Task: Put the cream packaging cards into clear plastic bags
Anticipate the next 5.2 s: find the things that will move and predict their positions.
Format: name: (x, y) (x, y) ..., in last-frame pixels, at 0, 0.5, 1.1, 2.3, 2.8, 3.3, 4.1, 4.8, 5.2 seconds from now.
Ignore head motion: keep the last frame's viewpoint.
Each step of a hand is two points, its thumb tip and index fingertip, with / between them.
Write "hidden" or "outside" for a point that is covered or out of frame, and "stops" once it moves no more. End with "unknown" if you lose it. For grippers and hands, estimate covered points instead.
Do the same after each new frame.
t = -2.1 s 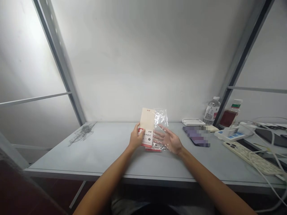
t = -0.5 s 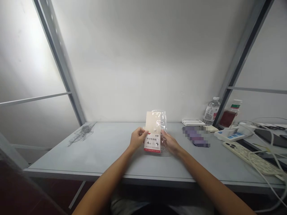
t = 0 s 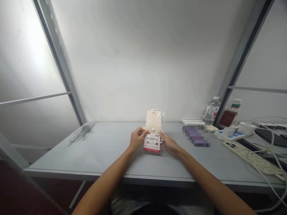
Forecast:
cream packaging card with red edge: (153, 131) (153, 130) (156, 133) (157, 139) (156, 140) (152, 136) (152, 139) (151, 138) (157, 137)
clear plastic bag: (157, 132) (157, 131) (157, 133) (157, 139) (156, 140) (152, 136) (152, 139) (151, 138) (157, 137)
left hand: (147, 131)/(146, 134) (147, 129)/(147, 132) (150, 133)/(153, 137) (152, 136)/(152, 140) (153, 137)/(151, 141) (147, 132)/(145, 138) (149, 137)/(143, 143) (147, 135)/(144, 139) (153, 138)/(150, 139)
right hand: (159, 132)/(153, 135) (156, 135)/(151, 138) (158, 136)/(153, 139) (156, 140)/(152, 140) (155, 141)/(151, 140) (155, 140)/(154, 140) (158, 139)/(160, 144) (157, 139)/(159, 143) (157, 136)/(156, 138)

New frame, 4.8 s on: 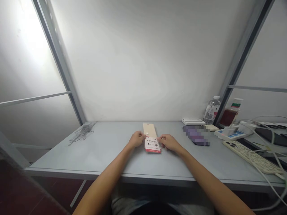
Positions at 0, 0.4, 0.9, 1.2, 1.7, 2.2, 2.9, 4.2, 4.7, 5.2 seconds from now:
cream packaging card with red edge: (151, 137) (157, 136) (156, 140) (156, 139) (156, 141) (156, 142) (156, 139) (155, 137) (135, 131) (131, 136)
clear plastic bag: (151, 137) (157, 136) (156, 140) (156, 139) (156, 141) (156, 142) (156, 139) (155, 136) (169, 132) (171, 138)
left hand: (147, 135)/(144, 138) (153, 138)/(150, 138) (150, 141)/(148, 145) (151, 137)/(151, 137) (150, 141)/(150, 144) (152, 142)/(150, 145) (150, 136)/(151, 137) (151, 134)/(148, 138) (132, 128)/(130, 132) (150, 140)/(144, 135)
right hand: (157, 138)/(159, 142) (157, 135)/(156, 137) (156, 140)/(154, 141) (157, 140)/(157, 144) (158, 142)/(157, 146) (159, 143)/(157, 147) (158, 140)/(156, 143) (157, 134)/(155, 137) (172, 128)/(171, 134) (173, 132)/(175, 130)

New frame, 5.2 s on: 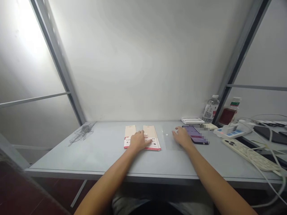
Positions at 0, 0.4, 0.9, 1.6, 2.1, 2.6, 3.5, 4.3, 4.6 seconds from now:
cream packaging card with red edge: (151, 137) (152, 134) (158, 139) (160, 143) (158, 143) (158, 143) (158, 144) (159, 142) (159, 142)
clear plastic bag: (151, 137) (152, 133) (158, 139) (160, 143) (158, 143) (158, 143) (158, 144) (159, 142) (159, 142)
left hand: (150, 139)/(144, 135) (144, 135)/(145, 139) (153, 137)/(153, 135) (153, 142)/(152, 144) (152, 141)/(152, 144) (152, 141)/(153, 144) (152, 143)/(152, 145) (153, 138)/(154, 140) (153, 139)/(156, 136)
right hand: (173, 131)/(175, 129) (163, 130)/(162, 133) (157, 141)/(154, 141) (161, 145)/(159, 146) (159, 144)/(156, 146) (157, 144)/(157, 147) (159, 146)/(157, 148) (160, 144)/(156, 144) (160, 144)/(157, 144)

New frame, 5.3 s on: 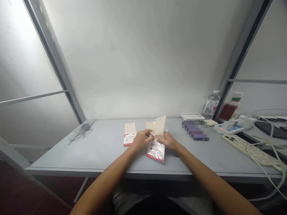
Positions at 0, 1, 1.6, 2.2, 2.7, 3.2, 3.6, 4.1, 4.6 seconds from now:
cream packaging card with red edge: (158, 139) (159, 132) (157, 135) (152, 131) (150, 130) (130, 132) stops
cream packaging card with red edge: (150, 130) (150, 130) (150, 130) (150, 130) (150, 130) (150, 130) (150, 130) (150, 130) (159, 126)
clear plastic bag: (158, 139) (159, 132) (157, 134) (153, 130) (156, 132) (173, 131) (173, 133) stops
clear plastic bag: (150, 130) (150, 130) (150, 130) (150, 130) (150, 130) (150, 130) (150, 130) (150, 130) (159, 126)
left hand: (152, 136)/(154, 133) (150, 129)/(151, 131) (153, 133)/(151, 135) (147, 128)/(147, 132) (146, 126)/(144, 131) (128, 131)/(126, 132) (140, 129)/(137, 127) (145, 135)/(144, 139) (147, 129)/(146, 136)
right hand: (158, 141)/(153, 139) (159, 129)/(156, 131) (156, 133)/(154, 133) (157, 129)/(159, 137) (158, 128)/(161, 136) (174, 129)/(179, 136) (177, 128)/(181, 123) (161, 128)/(160, 132) (160, 126)/(160, 128)

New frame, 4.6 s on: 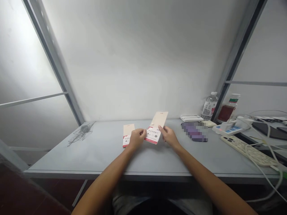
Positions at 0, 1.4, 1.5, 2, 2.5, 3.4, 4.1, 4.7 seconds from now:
cream packaging card with red edge: (157, 127) (155, 140) (155, 141) (155, 137) (156, 133) (156, 134) (152, 132) (130, 132)
clear plastic bag: (157, 127) (156, 140) (156, 140) (155, 136) (157, 132) (156, 132) (156, 131) (172, 133)
right hand: (159, 127)/(159, 130) (156, 141)/(156, 144) (156, 141)/(157, 144) (155, 136)/(153, 137) (156, 134)/(154, 135) (156, 134)/(154, 136) (156, 132)/(155, 132) (170, 130)/(174, 130)

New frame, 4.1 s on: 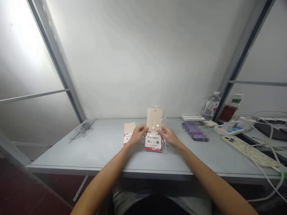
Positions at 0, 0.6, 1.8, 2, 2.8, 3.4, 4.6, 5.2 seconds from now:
cream packaging card with red edge: (154, 130) (131, 130) (130, 133) (130, 129) (149, 133) (149, 130) (149, 127) (152, 129)
clear plastic bag: (157, 130) (172, 132) (173, 132) (173, 130) (166, 131) (164, 129) (160, 131) (162, 133)
left hand: (148, 128)/(147, 132) (127, 126)/(126, 129) (133, 134)/(123, 129) (132, 129)/(126, 125) (148, 133)/(149, 131) (149, 131)/(148, 128) (146, 127)/(145, 122) (146, 127)/(149, 122)
right hand: (158, 130)/(156, 130) (171, 129)/(174, 129) (173, 130)/(178, 134) (175, 125)/(178, 129) (166, 127)/(170, 131) (165, 130)/(163, 127) (159, 130)/(152, 131) (157, 131)/(153, 132)

